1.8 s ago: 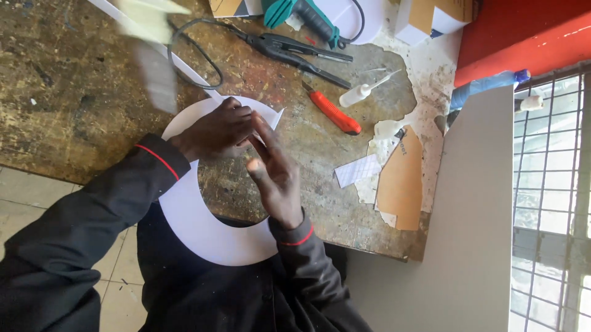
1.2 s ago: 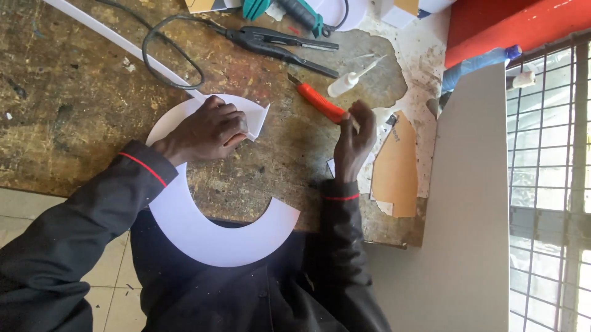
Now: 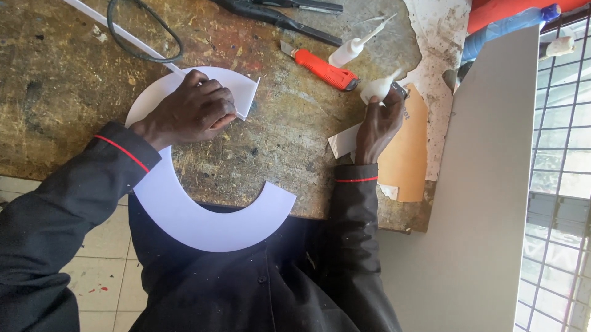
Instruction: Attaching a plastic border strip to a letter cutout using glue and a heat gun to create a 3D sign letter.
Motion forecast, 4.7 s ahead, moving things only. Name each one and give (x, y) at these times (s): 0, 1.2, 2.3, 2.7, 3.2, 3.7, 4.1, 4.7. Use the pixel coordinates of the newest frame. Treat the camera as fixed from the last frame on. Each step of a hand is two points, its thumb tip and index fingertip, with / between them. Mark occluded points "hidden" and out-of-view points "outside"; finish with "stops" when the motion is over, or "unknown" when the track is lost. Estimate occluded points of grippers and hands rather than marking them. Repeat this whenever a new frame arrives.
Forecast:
round white glue bottle: (376, 90) (246, 31) (240, 31) (243, 27) (233, 24) (238, 26) (243, 28) (302, 53)
left hand: (232, 113)/(224, 115) (235, 116)/(234, 118) (236, 110)/(238, 111) (238, 110)/(237, 109) (237, 113)/(237, 112) (235, 112)/(237, 112) (233, 113)/(237, 115) (230, 116)/(226, 118)
right hand: (376, 94)/(385, 88) (245, 54)/(241, 40) (237, 62)/(234, 46) (243, 58)/(241, 44) (234, 57)/(228, 45) (236, 58)/(230, 46) (240, 58)/(234, 43) (311, 54)/(319, 41)

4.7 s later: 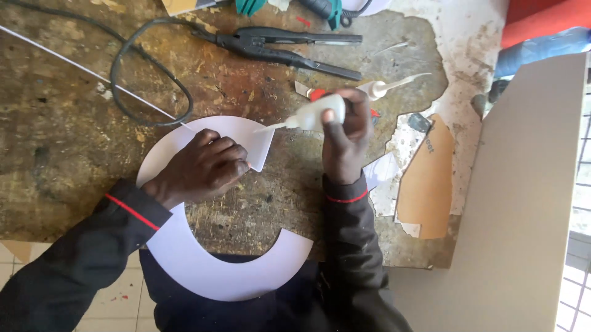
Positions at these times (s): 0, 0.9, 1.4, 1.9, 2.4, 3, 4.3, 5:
round white glue bottle: (319, 114) (413, 140) (415, 136) (416, 142) (416, 142) (416, 142) (416, 142) hidden
red utility knife: (319, 95) (319, 95) (319, 95) (319, 95) (319, 95) (319, 95) (326, 114) (404, 113)
right hand: (329, 110)/(336, 92) (404, 140)/(423, 126) (402, 147)/(451, 133) (396, 155)/(391, 149) (312, 139)/(299, 134) (276, 124)/(256, 111) (322, 128)/(336, 105) (431, 105)/(412, 88)

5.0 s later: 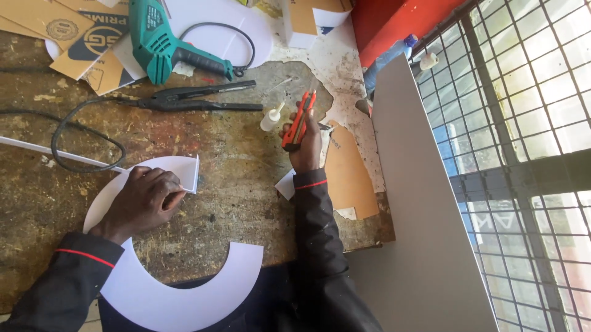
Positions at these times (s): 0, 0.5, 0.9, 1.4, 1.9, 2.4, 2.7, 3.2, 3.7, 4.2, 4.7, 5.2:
round white glue bottle: hidden hidden hidden hidden (321, 115) (311, 105) stops
cylindrical glue bottle with long nozzle: (271, 120) (271, 120) (271, 120) (271, 120) (271, 120) (271, 120) (271, 120) (271, 120) (337, 105) stops
red utility knife: (299, 121) (297, 123) (297, 112) (294, 106) stops
small white rectangular plastic offcut: (286, 185) (286, 185) (286, 185) (286, 185) (286, 185) (297, 179) (293, 174) (332, 138) stops
left hand: (176, 192)/(178, 189) (180, 193)/(175, 190) (180, 191)/(174, 191) (178, 192)/(176, 189) (179, 193)/(176, 188) (179, 193)/(175, 190) (178, 191)/(178, 186) (178, 192)/(173, 191) (177, 194)/(173, 193) (177, 197)/(174, 192) (176, 192)/(175, 195) (176, 192)/(168, 197)
right hand: (311, 109)/(297, 103) (311, 105)/(292, 122) (297, 102)/(296, 99) (305, 145)/(301, 144) (316, 116)/(324, 113) (302, 182)/(299, 151) (294, 185)/(297, 160) (285, 141)/(299, 115) (324, 109)/(334, 102) (328, 108)/(339, 106) (303, 113)/(307, 98) (194, 71)/(192, 50)

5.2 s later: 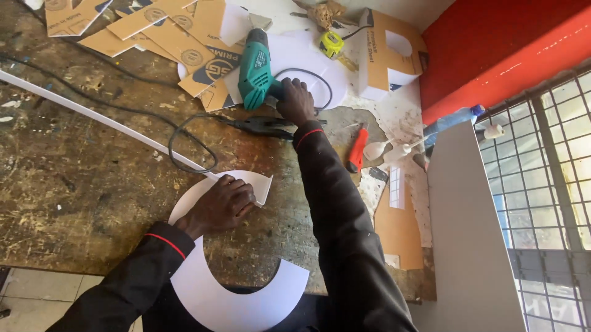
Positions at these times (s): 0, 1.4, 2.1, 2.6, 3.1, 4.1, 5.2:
teal heat gun: (258, 72) (387, 206) (378, 200) (371, 197) (384, 196) (382, 199) (365, 172)
left hand: (252, 201)/(247, 204) (252, 203)/(245, 203) (264, 207)/(253, 200) (258, 205)/(252, 197) (251, 206)/(249, 198) (252, 208)/(249, 198) (237, 204)/(247, 194)
right hand: (281, 102)/(283, 86) (357, 220)/(369, 208) (356, 214)/(369, 199) (354, 217)/(366, 202) (360, 208)/(368, 201) (358, 213)/(370, 196) (352, 198)/(367, 188)

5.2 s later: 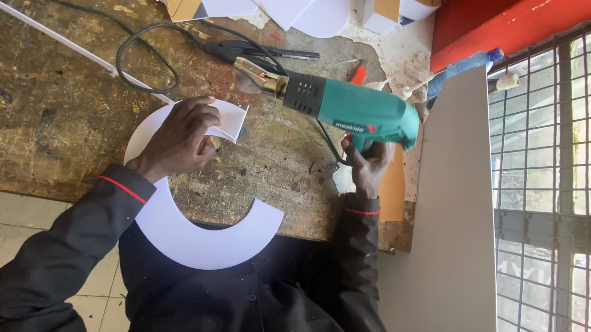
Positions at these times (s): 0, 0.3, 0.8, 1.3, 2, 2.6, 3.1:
teal heat gun: (353, 109) (351, 81) (338, 71) (362, 69) (350, 64) (309, 62) (308, 56)
black hair straightener with cord: (245, 53) (245, 53) (245, 53) (245, 53) (269, 23) (270, 30) (270, 30)
left hand: (206, 137)/(216, 126) (175, 132)/(181, 124) (158, 89)/(151, 72) (184, 77)/(170, 73) (214, 40)/(215, 39) (179, 151)/(171, 136) (167, 148)/(163, 138)
right hand: (336, 141)/(353, 130) (340, 110)/(361, 103) (336, 105)/(352, 101) (348, 103)/(363, 94) (341, 99)/(352, 93) (314, 90)/(325, 86) (322, 85)/(329, 77)

